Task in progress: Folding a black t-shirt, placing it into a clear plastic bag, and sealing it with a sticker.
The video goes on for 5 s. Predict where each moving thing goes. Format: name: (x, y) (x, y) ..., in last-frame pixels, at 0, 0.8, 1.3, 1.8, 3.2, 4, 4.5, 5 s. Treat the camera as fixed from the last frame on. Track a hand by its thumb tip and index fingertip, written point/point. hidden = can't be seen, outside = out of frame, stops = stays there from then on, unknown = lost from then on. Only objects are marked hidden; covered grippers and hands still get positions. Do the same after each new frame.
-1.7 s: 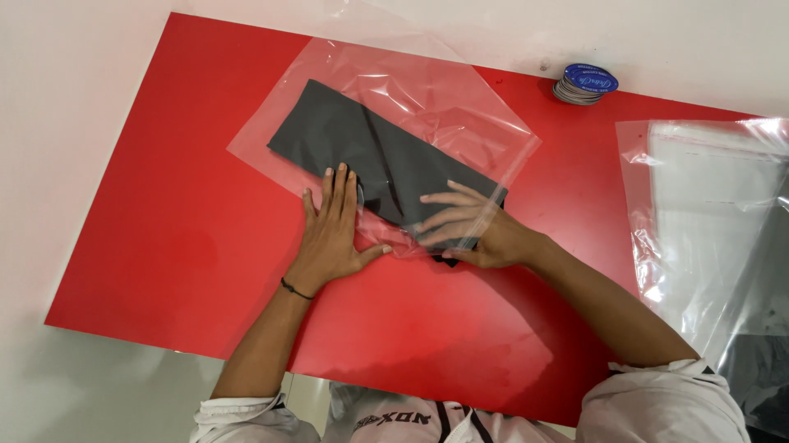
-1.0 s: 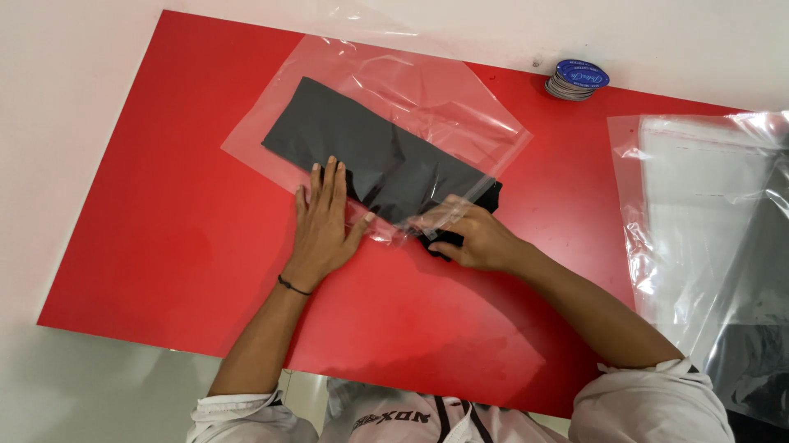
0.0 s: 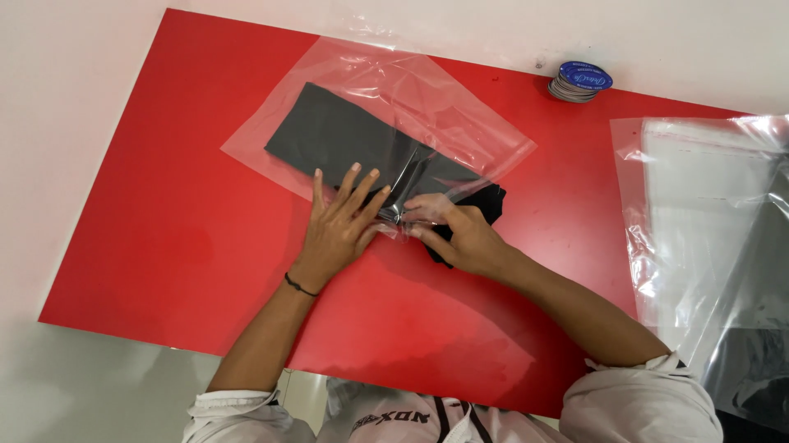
clear plastic bag: (378, 133) (382, 139) (374, 139) (377, 139) (375, 139) (379, 128) (374, 126) (369, 119)
left hand: (382, 229)/(390, 188) (376, 223)/(379, 229) (379, 246)/(380, 240) (377, 241)/(345, 176) (394, 258)/(372, 172) (416, 172)/(417, 171) (407, 157)/(413, 160) (397, 127)/(402, 130)
right hand: (412, 231)/(411, 208) (452, 182)/(428, 183) (441, 218)/(419, 220) (425, 233)/(413, 235) (472, 185)/(465, 173) (481, 161)/(469, 155) (488, 169)/(482, 153) (491, 142)/(478, 138)

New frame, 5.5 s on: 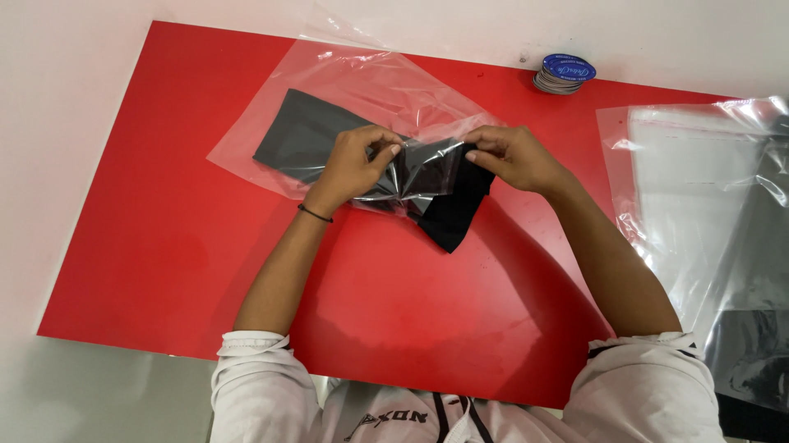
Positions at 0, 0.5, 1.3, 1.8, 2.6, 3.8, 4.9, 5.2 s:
black t-shirt: (385, 162) (384, 164) (381, 166) (383, 164) (393, 166) (396, 164) (399, 160) (403, 156)
clear plastic bag: (360, 123) (366, 127) (365, 127) (366, 122) (369, 127) (380, 135) stops
left hand: (396, 147)/(401, 144) (394, 172)/(399, 170) (393, 166)/(427, 155) (429, 194)/(431, 131) (395, 200)/(393, 146) (383, 207)/(370, 172) (364, 199)/(352, 180) (359, 198)/(352, 180)
right hand: (472, 157)/(463, 146) (478, 218)/(456, 180) (472, 164)/(471, 164) (471, 176)/(477, 159) (467, 147)/(467, 135) (416, 162)/(399, 138) (421, 138)/(422, 105) (443, 111)/(431, 95)

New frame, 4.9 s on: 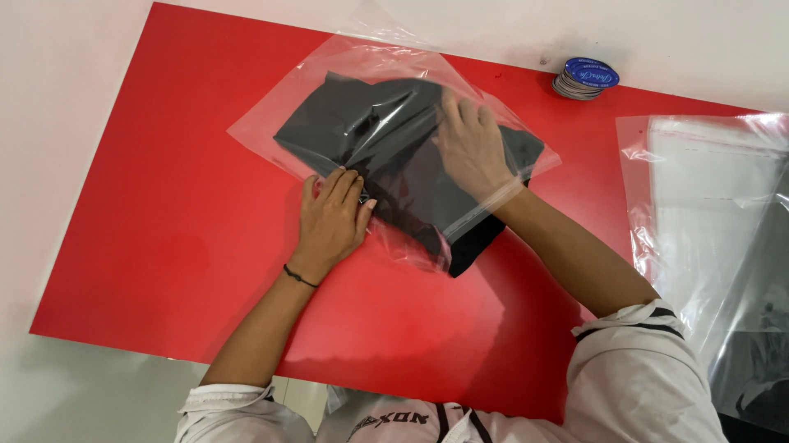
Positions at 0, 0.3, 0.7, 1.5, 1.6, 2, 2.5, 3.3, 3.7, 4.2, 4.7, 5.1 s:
black t-shirt: (411, 160) (415, 156) (415, 157) (414, 153) (418, 156) (440, 216) (438, 209) (437, 204) (436, 203) (433, 186) (422, 176) (414, 171)
clear plastic bag: (394, 141) (396, 138) (394, 138) (392, 139) (395, 140) (436, 198) (435, 193) (433, 192) (426, 190) (416, 174) (405, 165) (393, 162)
left hand: (374, 201)/(362, 180) (369, 200)/(362, 180) (352, 187)/(333, 157) (350, 196)/(329, 166) (337, 183)/(317, 157) (326, 177)/(307, 156) (330, 183)/(301, 153) (311, 173)/(270, 141) (272, 176)/(268, 166) (281, 162)/(246, 151) (351, 206)/(351, 218) (347, 212)/(348, 221)
right hand: (434, 139)/(438, 104) (459, 111)/(448, 94) (418, 122)/(402, 112) (380, 116)/(390, 78) (385, 132)/(396, 87) (411, 186)/(425, 138) (391, 152)/(402, 105) (382, 140)/(385, 98) (353, 151)/(342, 142) (366, 114)/(361, 102) (351, 90)/(342, 86) (338, 100)/(319, 88)

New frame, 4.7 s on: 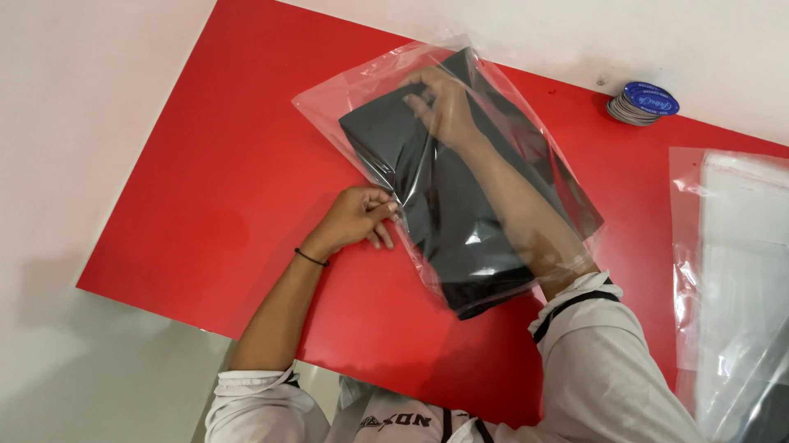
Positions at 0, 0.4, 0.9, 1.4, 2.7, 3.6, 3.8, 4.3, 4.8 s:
black t-shirt: (469, 182) (458, 177) (453, 178) (443, 165) (442, 163) (461, 201) (463, 202) (457, 197) (444, 199)
clear plastic bag: (454, 170) (440, 165) (438, 165) (435, 159) (436, 159) (461, 195) (465, 199) (460, 192) (450, 197)
left hand: (396, 204)/(394, 216) (390, 210)/(390, 218) (397, 219)/(389, 227) (391, 224)/(387, 230) (387, 217)/(377, 231) (302, 166)/(287, 175) (315, 175)/(304, 188) (302, 168)/(292, 188) (309, 179)/(301, 188)
right hand: (409, 91)/(403, 85) (393, 99)/(376, 86) (390, 104)/(378, 93) (362, 93)/(371, 74) (366, 95)/(367, 70) (402, 147)/(411, 87) (417, 130)/(425, 90) (407, 119)/(406, 87) (361, 153)/(351, 144)

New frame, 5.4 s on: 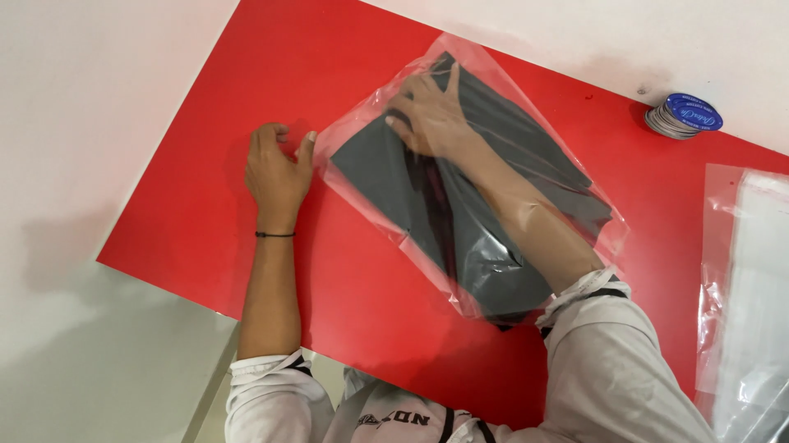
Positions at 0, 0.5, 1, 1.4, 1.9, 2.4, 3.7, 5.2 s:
black t-shirt: (471, 191) (478, 183) (472, 180) (467, 175) (456, 175) (454, 173) (454, 171) (454, 165)
clear plastic bag: (471, 185) (477, 178) (474, 178) (471, 175) (461, 175) (454, 176) (462, 177) (461, 174)
left hand: (312, 135)/(287, 132) (364, 167)/(315, 121) (369, 169)/(323, 121) (370, 171)/(320, 118) (333, 147)/(316, 115) (329, 153)/(307, 128) (336, 159)/(338, 134) (373, 179)/(330, 135)
right hand: (390, 121)/(389, 108) (398, 112)/(386, 102) (387, 115)/(380, 102) (376, 107)/(376, 97) (362, 109)/(355, 92) (350, 121)/(353, 109) (383, 130)/(374, 107) (483, 217)/(501, 158)

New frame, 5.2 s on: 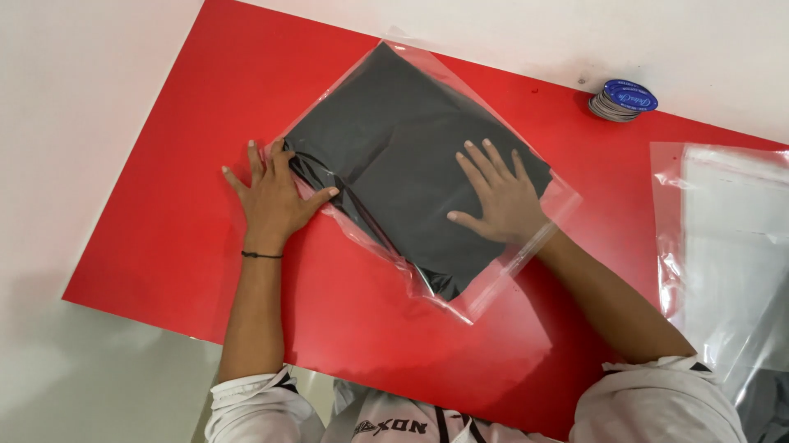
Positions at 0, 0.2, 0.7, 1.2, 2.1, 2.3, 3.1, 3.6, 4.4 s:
black t-shirt: (414, 169) (421, 159) (418, 158) (423, 156) (422, 155) (421, 154) (412, 153) (417, 156) (418, 156)
clear plastic bag: (422, 176) (429, 164) (420, 166) (425, 163) (428, 162) (424, 158) (416, 157) (422, 161) (422, 160)
left hand: (336, 190)/(290, 152) (343, 186)/(300, 151) (361, 197)/(347, 152) (361, 198)/(345, 155) (326, 175)/(283, 139) (318, 170)/(269, 139) (258, 169)/(254, 158) (269, 171)/(252, 156) (274, 172)/(264, 168)
right hand: (447, 216)/(459, 157) (464, 193)/(477, 146) (435, 256)/(411, 220) (491, 202)/(507, 153) (452, 262)/(421, 233) (442, 254)/(417, 229) (394, 219)/(373, 181) (319, 177)/(298, 152) (298, 156)/(296, 148)

